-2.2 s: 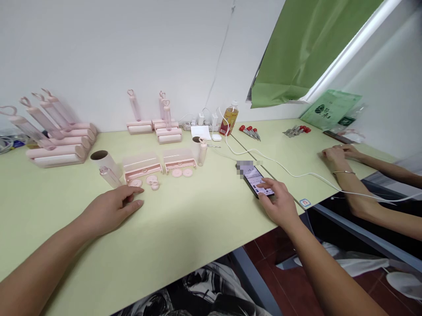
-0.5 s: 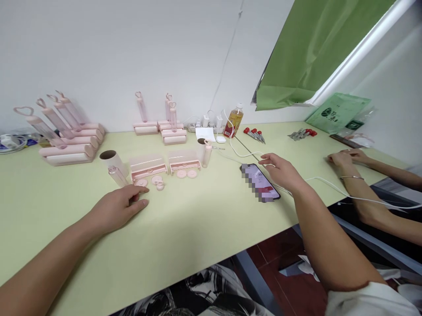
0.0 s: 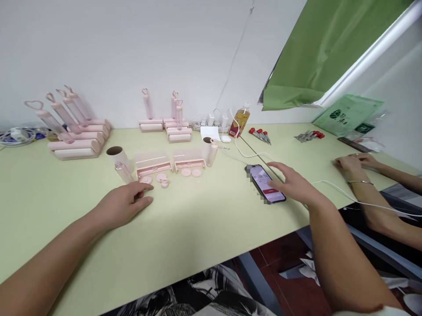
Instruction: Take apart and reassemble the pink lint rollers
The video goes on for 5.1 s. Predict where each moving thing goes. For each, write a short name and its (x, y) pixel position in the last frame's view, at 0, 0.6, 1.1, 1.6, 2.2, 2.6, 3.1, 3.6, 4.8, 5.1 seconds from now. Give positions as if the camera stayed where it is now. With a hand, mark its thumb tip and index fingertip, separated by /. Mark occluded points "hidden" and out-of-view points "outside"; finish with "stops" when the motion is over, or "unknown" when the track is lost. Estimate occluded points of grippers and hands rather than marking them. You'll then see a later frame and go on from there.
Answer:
right hand: (268, 181)/(265, 165) (275, 190)/(278, 176) (280, 190)/(279, 178) (269, 195)/(266, 185) (266, 195)/(263, 184) (266, 193)/(263, 185) (266, 193)/(264, 185) (267, 190)/(267, 181) stops

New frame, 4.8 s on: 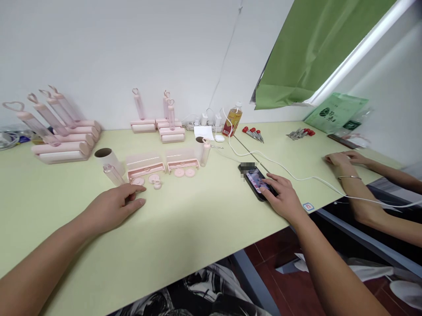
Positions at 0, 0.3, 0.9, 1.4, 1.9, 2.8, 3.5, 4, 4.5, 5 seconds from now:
right hand: (261, 188)/(259, 181) (261, 188)/(259, 181) (260, 188)/(259, 182) (260, 188)/(259, 182) (272, 191)/(266, 176) (268, 189)/(263, 177) (267, 187)/(263, 176) (259, 192)/(257, 179) (257, 192)/(256, 180) (260, 191)/(259, 178)

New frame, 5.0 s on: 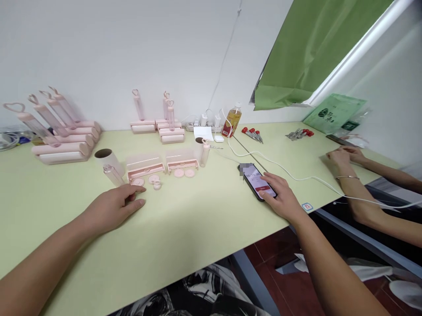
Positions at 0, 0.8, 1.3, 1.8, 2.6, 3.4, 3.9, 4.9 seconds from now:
left hand: (143, 200)/(143, 192) (143, 200)/(144, 192) (144, 199)/(144, 191) (144, 200)/(145, 193) (142, 202)/(146, 195) (146, 196)/(150, 195) (147, 200)/(151, 197) (147, 202)/(151, 198)
right hand: (259, 191)/(258, 178) (255, 196)/(257, 175) (244, 193)/(242, 179) (158, 192)/(151, 183) (162, 185)/(166, 182) (163, 190)/(179, 191) (161, 189)/(177, 190) (157, 194)/(171, 193)

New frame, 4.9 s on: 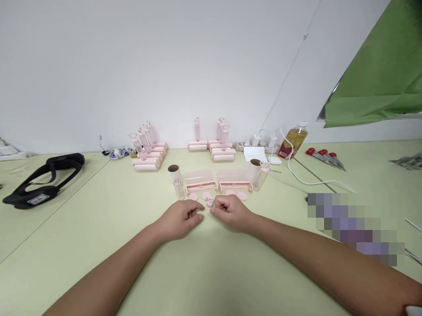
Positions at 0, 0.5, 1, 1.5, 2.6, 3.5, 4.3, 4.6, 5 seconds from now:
white lint paper roll: (175, 175) (175, 175) (175, 176) (166, 176) (195, 212) (201, 208) (200, 207) (201, 211) (202, 214)
round pink end cap: (206, 196) (206, 196) (206, 196) (206, 196) (220, 207) (222, 206) (222, 205) (216, 202) (213, 207)
left hand: (203, 216)/(204, 213) (194, 201)/(197, 199) (178, 183)/(171, 168) (170, 181)/(165, 178) (204, 213)/(198, 189) (208, 219)/(208, 204) (205, 219)/(208, 205) (206, 222)/(208, 210) (207, 227)/(211, 213)
right hand: (211, 210)/(225, 213) (215, 211)/(206, 200) (215, 209)/(207, 198) (213, 211)/(206, 194) (219, 209)/(218, 207) (221, 207)/(224, 207) (218, 206)/(224, 205) (215, 205)/(225, 205) (213, 214)/(220, 210)

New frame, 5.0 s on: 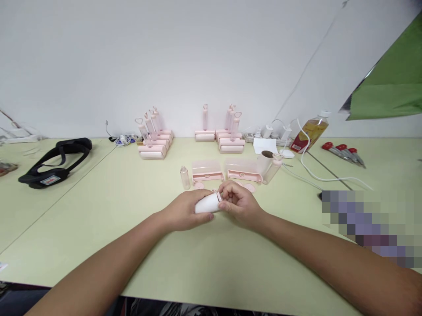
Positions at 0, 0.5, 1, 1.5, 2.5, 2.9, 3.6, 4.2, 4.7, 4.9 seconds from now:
white lint paper roll: (207, 204) (207, 203) (205, 197) (204, 198) (217, 209) (221, 200) (217, 195) (216, 198) stops
round pink end cap: hidden hidden hidden hidden (198, 205) (196, 207) (192, 190) (194, 191) stops
left hand: (212, 217)/(217, 203) (213, 216)/(217, 202) (213, 207)/(215, 189) (213, 209)/(215, 191) (201, 208)/(197, 204) (202, 216)/(195, 207) (193, 194)/(199, 191) (191, 201)/(201, 190) (190, 204)/(202, 192) (189, 205)/(202, 190)
right hand: (219, 204)/(226, 201) (219, 204)/(222, 199) (222, 201)/(225, 182) (222, 218)/(213, 196) (224, 198)/(220, 192) (227, 187)/(226, 182) (225, 194)/(230, 189) (221, 201)/(229, 195) (221, 200)/(224, 194) (221, 203)/(221, 196)

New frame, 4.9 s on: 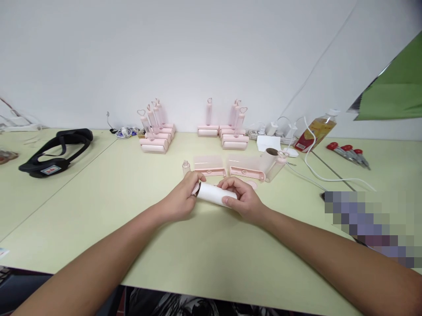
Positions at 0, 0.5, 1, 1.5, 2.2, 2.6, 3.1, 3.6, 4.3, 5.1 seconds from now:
white lint paper roll: (217, 195) (220, 199) (219, 200) (219, 202) (217, 200) (225, 187) stops
round pink end cap: (196, 188) (197, 193) (197, 193) (198, 197) (199, 197) (210, 175) stops
left hand: (191, 199)/(204, 185) (195, 206)/(210, 193) (196, 206)/(212, 192) (196, 212)/(216, 192) (197, 213)/(214, 191) (206, 199)/(205, 170) (195, 185)/(182, 160) (199, 197)/(203, 174) (198, 195)/(193, 172) (198, 190)/(197, 186)
right hand: (222, 199)/(223, 192) (224, 200)/(220, 193) (224, 199)/(218, 193) (221, 202)/(215, 195) (218, 206)/(211, 194) (228, 184)/(223, 179) (229, 184)/(224, 178) (231, 182)/(226, 176) stops

